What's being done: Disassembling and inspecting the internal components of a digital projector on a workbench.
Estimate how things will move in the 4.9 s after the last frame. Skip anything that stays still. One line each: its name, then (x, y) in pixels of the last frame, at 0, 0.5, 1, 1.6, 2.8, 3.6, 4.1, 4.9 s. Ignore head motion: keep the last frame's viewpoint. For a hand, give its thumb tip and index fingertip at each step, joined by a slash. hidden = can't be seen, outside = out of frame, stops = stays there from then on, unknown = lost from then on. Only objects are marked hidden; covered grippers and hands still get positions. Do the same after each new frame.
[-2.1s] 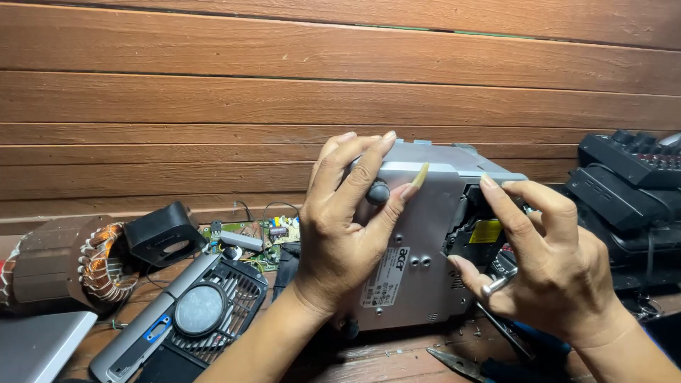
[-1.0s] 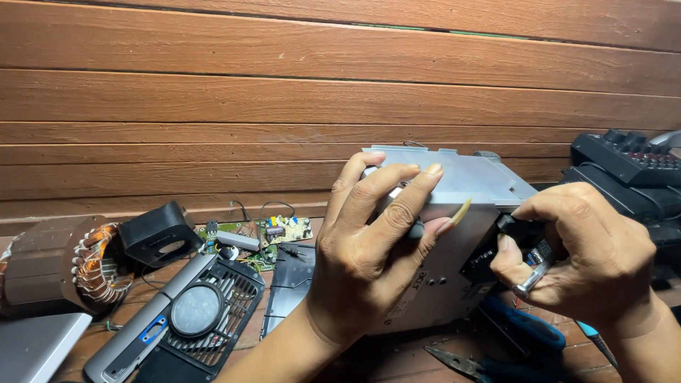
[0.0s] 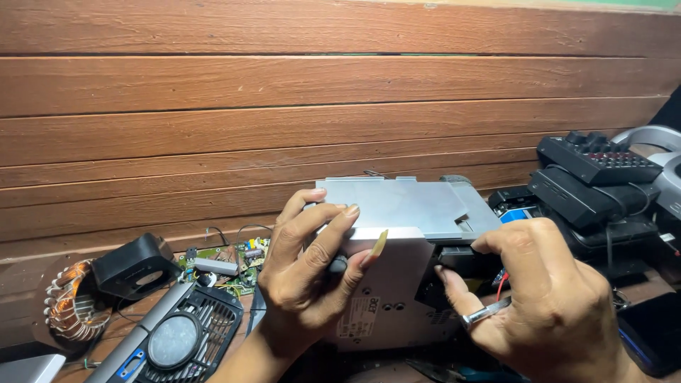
silver Acer projector, partly disassembled: (402, 261) (406, 261) (407, 261) (421, 263) (372, 268) (383, 278) (383, 273) (397, 275)
silver precision screwdriver: (488, 311) (480, 311) (489, 317) (575, 284) (511, 268) (478, 284) (472, 249) (476, 256)
left hand: (362, 252)/(350, 214) (366, 251)/(355, 212) (365, 250)/(355, 208) (363, 253)/(355, 214) (278, 210)/(276, 163) (307, 161)/(302, 139) (325, 250)/(329, 185) (354, 252)/(339, 192)
right hand: (448, 261)/(485, 248) (457, 264)/(480, 251) (455, 263)/(473, 253) (525, 231)/(526, 217) (463, 236)/(452, 237) (446, 231)/(450, 265) (442, 207)/(453, 248) (449, 215)/(468, 257)

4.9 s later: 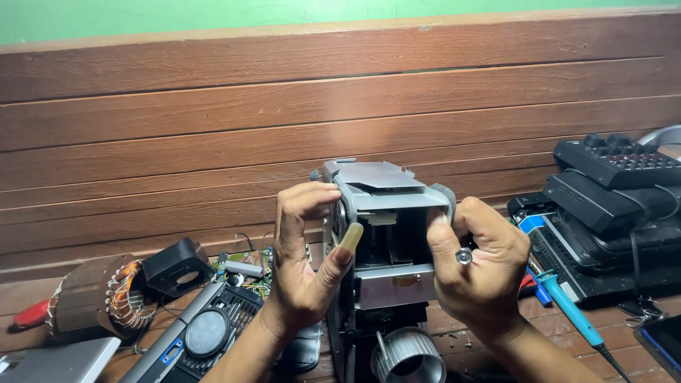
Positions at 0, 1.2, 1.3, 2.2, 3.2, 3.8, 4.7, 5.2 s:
silver Acer projector, partly disassembled: (387, 271) (368, 271) (368, 271) (369, 273) (389, 274) (373, 278) (361, 277) (404, 279)
silver precision screwdriver: (464, 255) (449, 260) (448, 262) (449, 270) (466, 265) (454, 283) (441, 310) (493, 272)
left hand: (344, 248)/(335, 198) (313, 215)/(320, 204) (309, 218)/(319, 209) (311, 214)/(321, 205) (339, 236)/(341, 205) (319, 233)/(326, 223) (306, 231)/(314, 221) (383, 275)/(357, 219)
right hand: (438, 217)/(458, 257) (422, 219)/(447, 262) (422, 219)/(443, 262) (423, 221)/(441, 265) (443, 221)/(458, 264) (429, 234)/(441, 272) (421, 254)/(424, 279) (470, 236)/(486, 274)

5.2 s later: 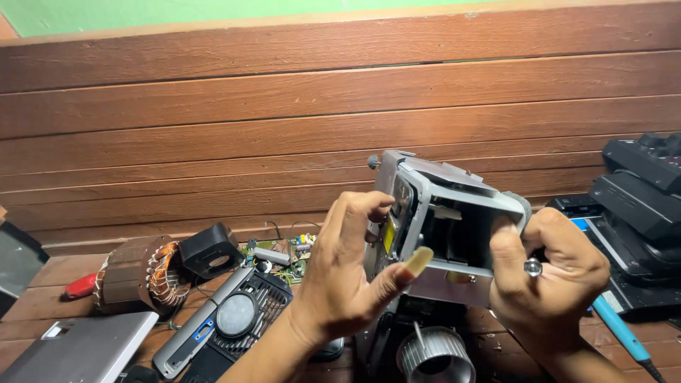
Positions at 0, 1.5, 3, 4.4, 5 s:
silver Acer projector, partly disassembled: (436, 268) (436, 256) (438, 270) (355, 250) (367, 248)
silver precision screwdriver: (532, 267) (569, 263) (534, 277) (458, 227) (457, 228)
left hand: (418, 262)/(391, 206) (394, 269)/(386, 201) (407, 261)/(401, 227) (329, 175)/(331, 153) (328, 179)/(337, 158)
right hand: (508, 228)/(523, 269) (531, 223)/(532, 246) (512, 234)/(529, 276) (435, 222)/(433, 206) (444, 230)/(446, 245)

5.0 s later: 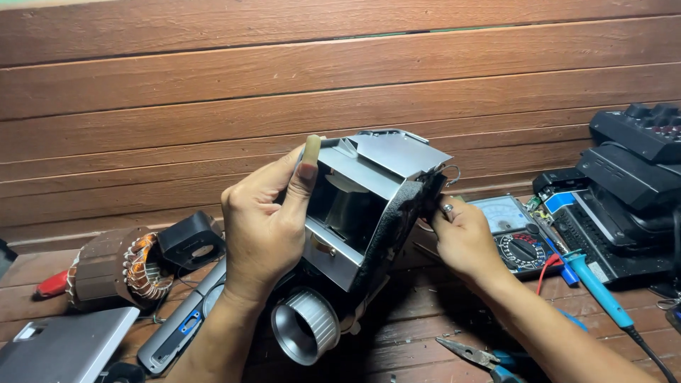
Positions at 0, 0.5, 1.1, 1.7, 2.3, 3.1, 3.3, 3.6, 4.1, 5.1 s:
silver Acer projector, partly disassembled: (356, 234) (396, 220) (394, 215) (391, 212) (388, 210) stops
silver precision screwdriver: (448, 210) (499, 212) (487, 215) (485, 207) (487, 209) (542, 203) (519, 198) (499, 196) (485, 229) (478, 232)
left hand: (311, 161)/(320, 138) (311, 157)/(325, 179) (314, 159)/(327, 164) (277, 148)/(321, 148) (331, 171)/(311, 134) stops
right hand: (435, 212)/(437, 228) (479, 195)/(505, 229) (465, 190)/(471, 206) (462, 186)/(473, 205) (459, 191)/(467, 198) (652, 150)/(511, 180) (610, 156)/(498, 181) (463, 195)/(464, 176) (455, 216)/(448, 206) (455, 221)/(448, 210)

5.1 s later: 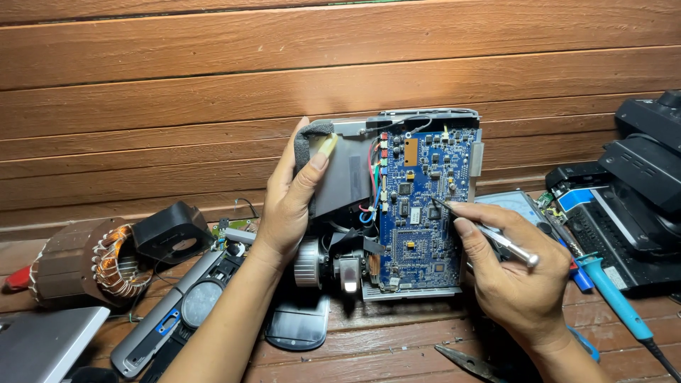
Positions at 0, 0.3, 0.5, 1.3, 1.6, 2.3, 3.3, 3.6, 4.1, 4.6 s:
silver precision screwdriver: (491, 233) (492, 231) (493, 231) (510, 239) (503, 240) (489, 250) (479, 252) (486, 252) (509, 249) (516, 246)
left hand: (321, 157)/(308, 119) (321, 156)/(308, 119) (321, 157)/(308, 119) (322, 156)/(309, 120) (322, 155)/(308, 120) (321, 156)/(308, 121) (324, 157)/(303, 122) (320, 182)/(275, 130) (440, 262)/(386, 219) (420, 251)/(374, 202)
right hand: (465, 220)/(457, 207) (466, 219)/(460, 206) (467, 219)/(460, 207) (481, 223)/(474, 219) (476, 226)/(466, 224) (459, 236)/(453, 233) (450, 239)/(456, 234) (457, 236)/(460, 236) (482, 231)/(484, 230) (487, 228)/(491, 225)

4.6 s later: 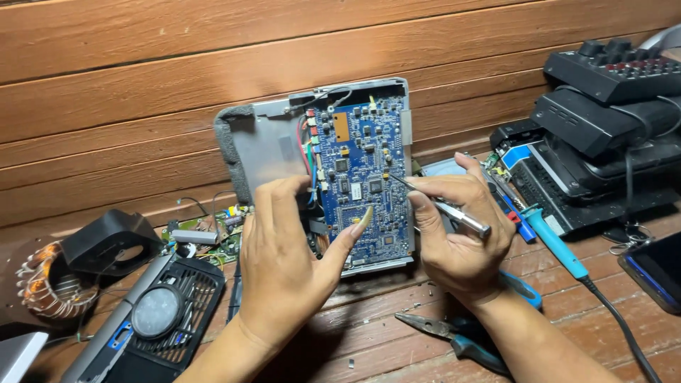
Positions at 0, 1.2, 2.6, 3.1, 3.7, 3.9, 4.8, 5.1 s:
silver Acer projector, partly disassembled: (325, 183) (330, 184) (328, 184) (332, 188) (338, 191) (336, 190) (339, 186) (338, 185)
silver precision screwdriver: (444, 207) (440, 189) (437, 191) (438, 191) (441, 194) (438, 195) (438, 190) (438, 189)
left hand: (358, 226)/(306, 182) (374, 245)/(320, 216) (367, 243)/(319, 229) (380, 256)/(306, 221) (267, 165)/(252, 140) (264, 166)/(254, 134) (263, 163)/(256, 130) (250, 166)/(253, 129)
right hand: (415, 194)/(420, 190) (409, 184)/(419, 165) (406, 188)/(418, 166) (407, 188)/(419, 166) stops

